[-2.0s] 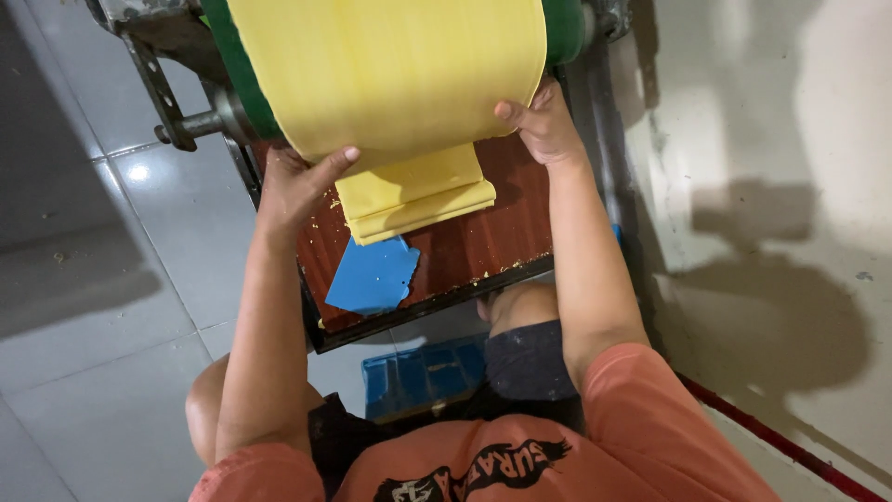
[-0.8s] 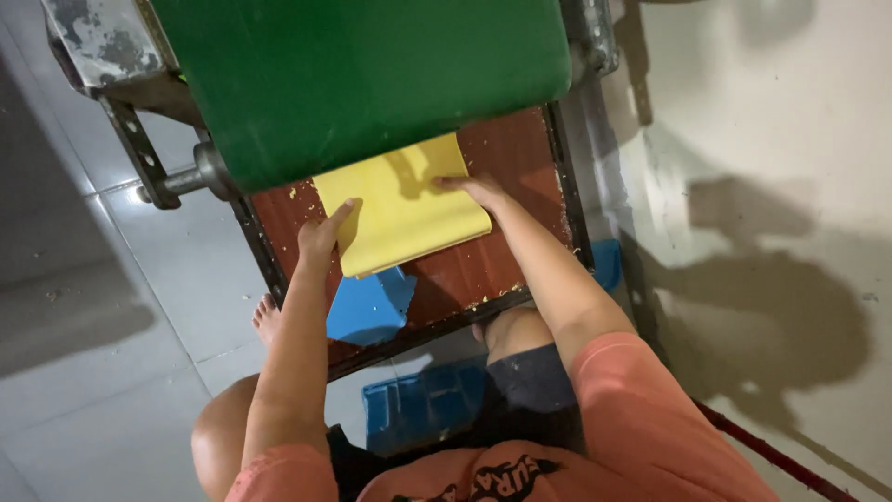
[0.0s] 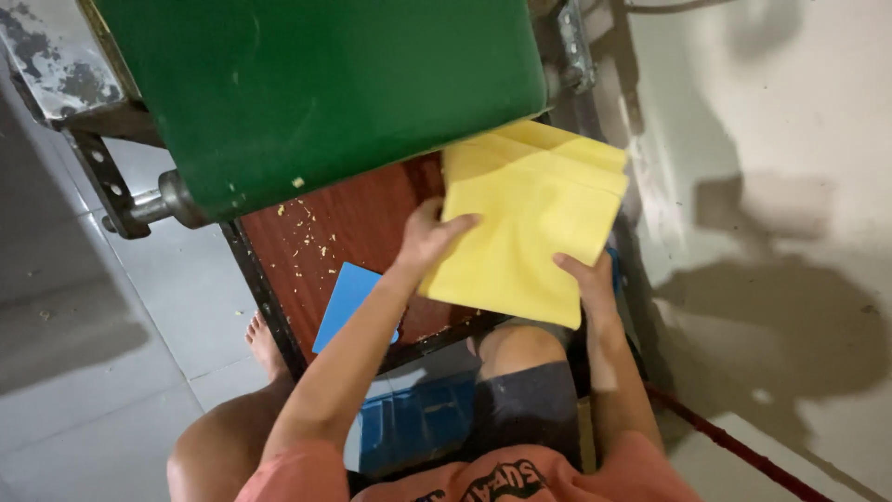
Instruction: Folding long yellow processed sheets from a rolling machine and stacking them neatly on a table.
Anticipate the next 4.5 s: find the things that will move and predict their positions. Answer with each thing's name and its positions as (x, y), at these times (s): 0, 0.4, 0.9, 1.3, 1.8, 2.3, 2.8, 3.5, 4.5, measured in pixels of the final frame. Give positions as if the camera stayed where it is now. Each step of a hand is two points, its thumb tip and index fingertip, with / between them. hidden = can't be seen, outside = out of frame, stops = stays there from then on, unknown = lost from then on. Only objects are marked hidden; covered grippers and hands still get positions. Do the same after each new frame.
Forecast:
blue plastic scraper: (348, 304) (348, 304) (348, 304) (374, 313) (335, 243) (278, 212) (441, 172) (312, 262) (348, 308)
left hand: (478, 216)/(454, 207) (500, 213)/(463, 212) (406, 260)/(388, 251) (372, 309)/(332, 302) (331, 260)/(267, 243) (342, 312)/(257, 276) (343, 312)/(257, 277) (341, 318)/(260, 281) (361, 293)/(335, 265)
right hand: (541, 255)/(562, 237) (542, 249)/(553, 250) (571, 243)/(631, 226) (441, 281)/(431, 251) (364, 246)/(387, 231) (312, 209)/(310, 210) (415, 160)/(417, 169) (340, 263)/(341, 261) (366, 309)/(368, 306)

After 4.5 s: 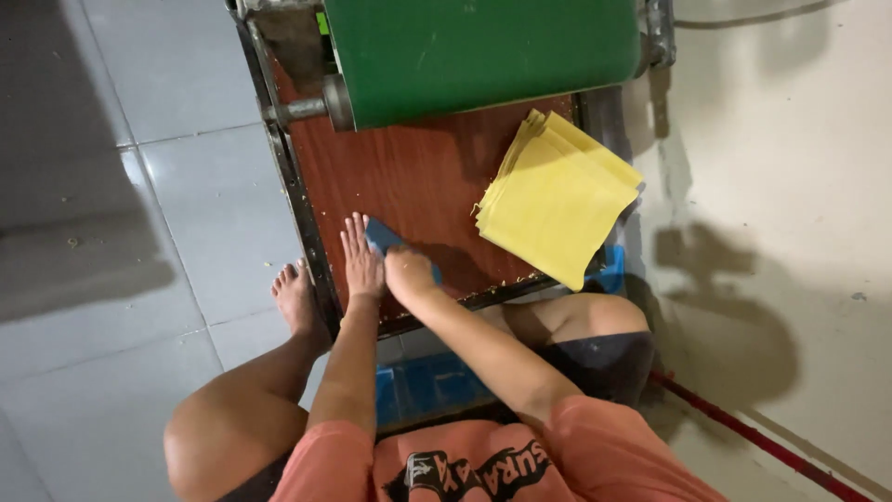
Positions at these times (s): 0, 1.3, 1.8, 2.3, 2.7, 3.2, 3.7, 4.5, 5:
long yellow dough sheet: (557, 198) (557, 198) (557, 198) (576, 205) (601, 195) (581, 198) stops
long yellow dough sheet: hidden hidden hidden hidden (771, 39) (771, 39) (771, 39) (771, 39) (565, 51)
blue plastic scraper: (390, 244) (496, 221) (671, 264) (608, 300) (570, 252) (643, 326) (504, 209) (404, 279) (404, 279)
left hand: (385, 248)/(364, 216) (400, 168)/(398, 156) (514, 257)/(539, 241) (598, 170)/(603, 166) (635, 166)/(631, 166) (503, 283)/(530, 254) (466, 231)/(457, 213) (377, 241)/(356, 220) (347, 93)/(376, 95)
right hand: (392, 259)/(393, 258) (499, 216)/(499, 189) (673, 268)/(674, 253) (617, 297)/(607, 283) (584, 247)/(568, 247) (654, 331)/(647, 323) (516, 227)/(518, 196) (563, 210)/(568, 190) (564, 74)/(524, 80)

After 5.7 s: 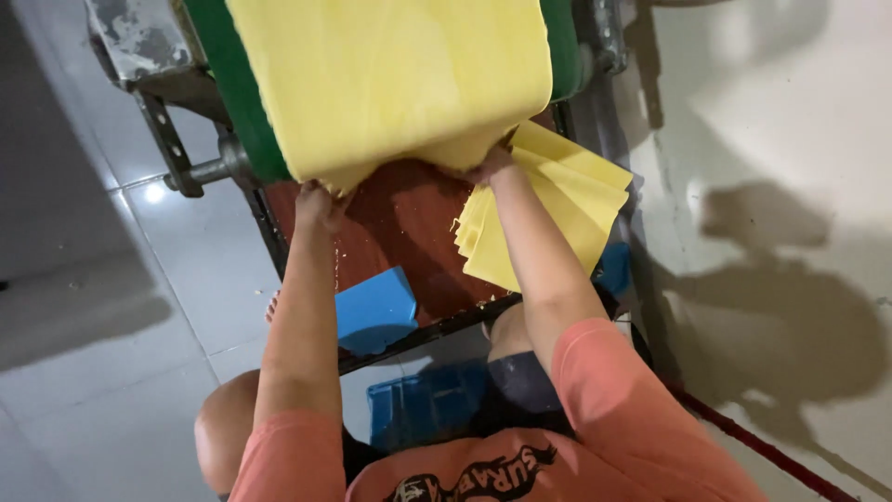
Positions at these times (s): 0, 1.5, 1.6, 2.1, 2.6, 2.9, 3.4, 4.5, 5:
long yellow dough sheet: (397, 91) (368, 187) (366, 175) (363, 142) (385, 126) (391, 122) (393, 118) (368, 136) (375, 122)
left hand: (317, 175)/(318, 170) (345, 170)/(338, 158) (345, 167)/(341, 153) (366, 163)/(344, 150) (366, 190)/(339, 205) (350, 191)/(338, 202) (353, 211)/(336, 194) (378, 184)/(362, 162) (373, 192)/(359, 186)
right hand: (453, 120)/(450, 117) (487, 138)/(513, 137) (488, 135)/(513, 137) (457, 141)/(484, 139) (445, 155)/(471, 162) (451, 172)/(466, 154) (457, 166)/(475, 140) (460, 156)/(471, 115) (436, 158)/(466, 136)

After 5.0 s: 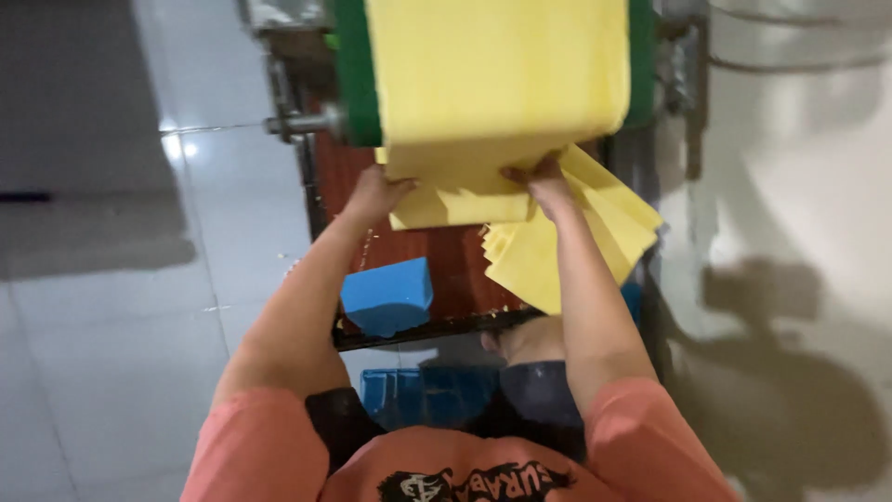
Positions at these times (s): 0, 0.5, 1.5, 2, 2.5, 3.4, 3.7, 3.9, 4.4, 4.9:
long yellow dough sheet: (495, 105) (500, 87) (478, 114) (476, 120) (470, 125) (468, 123) (471, 121) stops
left hand: (423, 183)/(409, 175) (393, 187)/(372, 175) (426, 165)/(420, 136) (434, 160)/(419, 167) (421, 190)/(403, 192) (397, 218)/(382, 183) (410, 191)/(383, 152) (425, 168)/(411, 146) (421, 166)/(420, 144) (420, 177)/(411, 168)
right hand: (493, 163)/(524, 149) (494, 174)/(515, 157) (552, 148)/(563, 110) (522, 162)/(539, 129) (499, 171)/(511, 142) (488, 181)/(508, 152) (506, 158)/(521, 129) (546, 151)/(560, 116) (549, 154)/(559, 113) (519, 170)/(532, 139)

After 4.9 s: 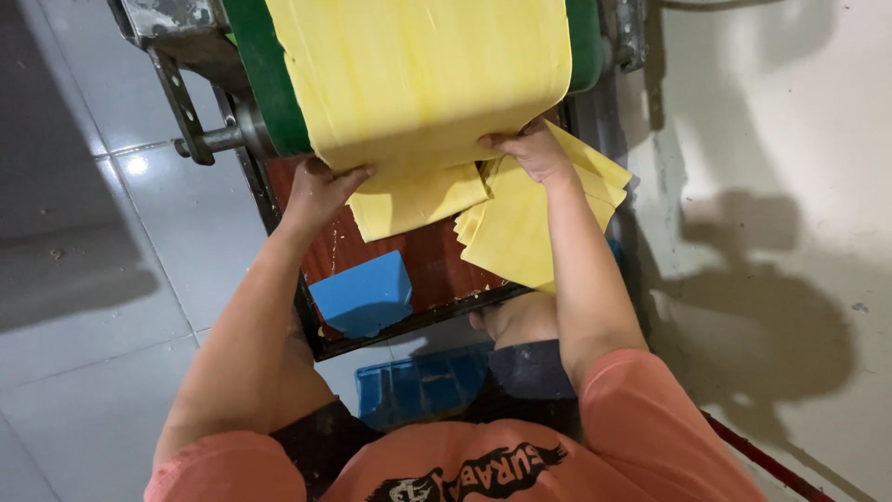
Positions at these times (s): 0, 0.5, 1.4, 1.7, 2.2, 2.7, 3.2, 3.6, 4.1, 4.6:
left hand: (374, 170)/(363, 161) (377, 196)/(364, 191) (366, 230)/(353, 228) (359, 215)/(323, 191) (369, 169)/(354, 129) (379, 156)/(365, 152) (380, 190)/(362, 181) (370, 207)/(354, 198) (356, 216)/(342, 200) (363, 215)/(333, 189)
right hand: (479, 146)/(487, 112) (463, 161)/(489, 135) (454, 173)/(472, 150) (458, 165)/(481, 130) (498, 131)/(504, 90) (470, 153)/(482, 115) (458, 170)/(479, 147) (450, 190)/(475, 165) (454, 183)/(474, 150) (475, 148)/(502, 99)

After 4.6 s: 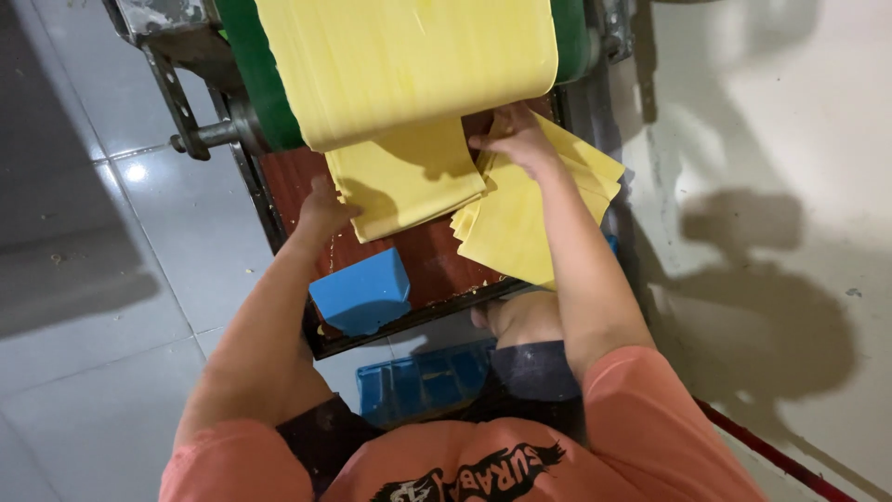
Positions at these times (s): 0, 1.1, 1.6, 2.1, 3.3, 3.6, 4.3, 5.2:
left hand: (359, 215)/(329, 190) (377, 178)/(369, 169) (379, 199)/(361, 196) (361, 215)/(351, 215) (366, 155)/(355, 168) (370, 167)/(364, 143) (379, 186)/(366, 182) (366, 226)/(353, 230)
right hand: (468, 145)/(493, 97) (466, 151)/(473, 118) (449, 164)/(463, 155) (447, 177)/(465, 143) (496, 124)/(502, 96) (499, 131)/(501, 107) (464, 161)/(469, 128) (450, 178)/(470, 161)

